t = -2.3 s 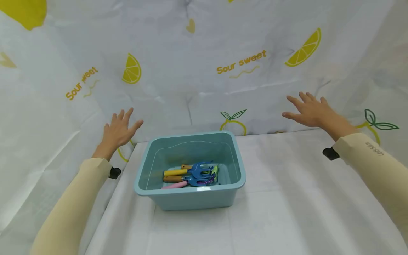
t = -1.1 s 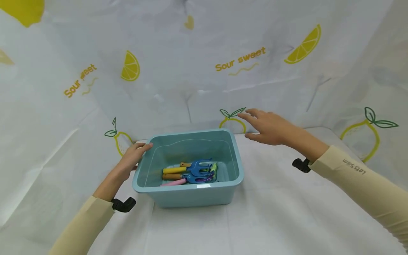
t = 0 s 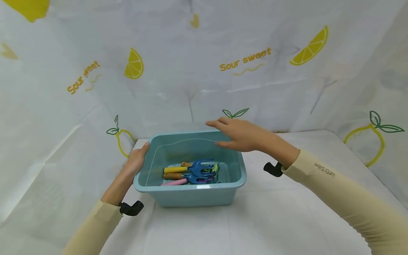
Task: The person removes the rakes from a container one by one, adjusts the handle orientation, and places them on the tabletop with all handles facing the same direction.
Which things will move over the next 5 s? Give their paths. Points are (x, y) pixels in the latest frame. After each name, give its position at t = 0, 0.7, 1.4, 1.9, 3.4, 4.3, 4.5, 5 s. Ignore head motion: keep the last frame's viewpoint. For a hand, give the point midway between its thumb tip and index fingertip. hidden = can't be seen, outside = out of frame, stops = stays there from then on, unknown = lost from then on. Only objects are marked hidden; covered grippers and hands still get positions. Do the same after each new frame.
right hand: (215, 135) (200, 142) (185, 146) (176, 150) (176, 166) (184, 167) (184, 168) (184, 172)

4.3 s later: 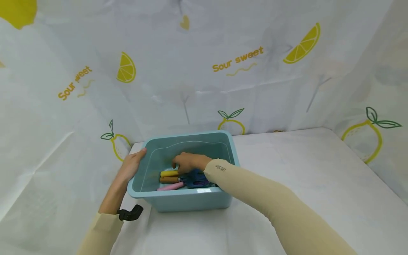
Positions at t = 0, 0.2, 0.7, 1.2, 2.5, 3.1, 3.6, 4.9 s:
blue rake with yellow handle: (187, 172) (188, 173) (187, 174) (186, 174) (186, 168) (186, 165) (183, 161) (183, 151)
right hand: (180, 170) (180, 171) (180, 175) (178, 174) (178, 169) (175, 165) (171, 162) (170, 151)

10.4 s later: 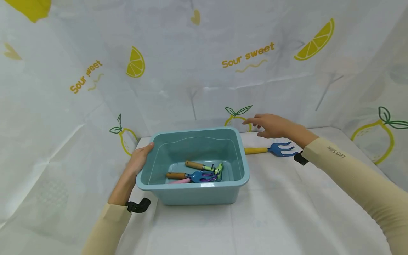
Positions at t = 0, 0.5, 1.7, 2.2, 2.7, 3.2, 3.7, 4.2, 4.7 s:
right hand: (256, 131) (245, 120) (188, 139) (182, 147) (174, 165) (175, 173) (178, 177) stops

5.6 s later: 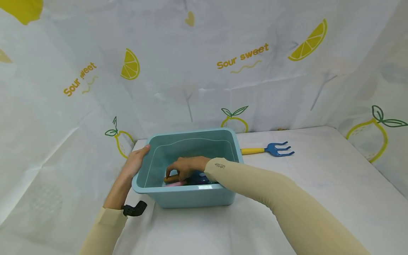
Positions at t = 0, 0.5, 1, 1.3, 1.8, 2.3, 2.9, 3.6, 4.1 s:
blue rake with wooden handle: (188, 176) (188, 174) (187, 171) (185, 170) (183, 167) (183, 164) (185, 158) (195, 146) (210, 139)
right hand: (177, 180) (176, 178) (174, 177) (173, 175) (171, 170) (170, 169) (171, 161) (179, 149) (194, 142)

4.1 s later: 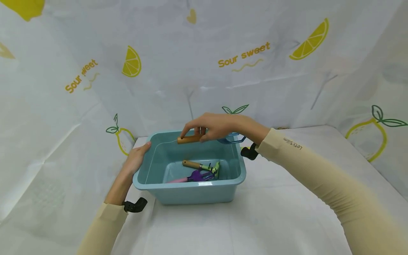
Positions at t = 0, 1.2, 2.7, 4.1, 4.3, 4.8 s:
blue rake with wooden handle: (211, 137) (270, 132) (272, 167) stops
right hand: (195, 140) (254, 133) (262, 168) (259, 169) (260, 168) (260, 161)

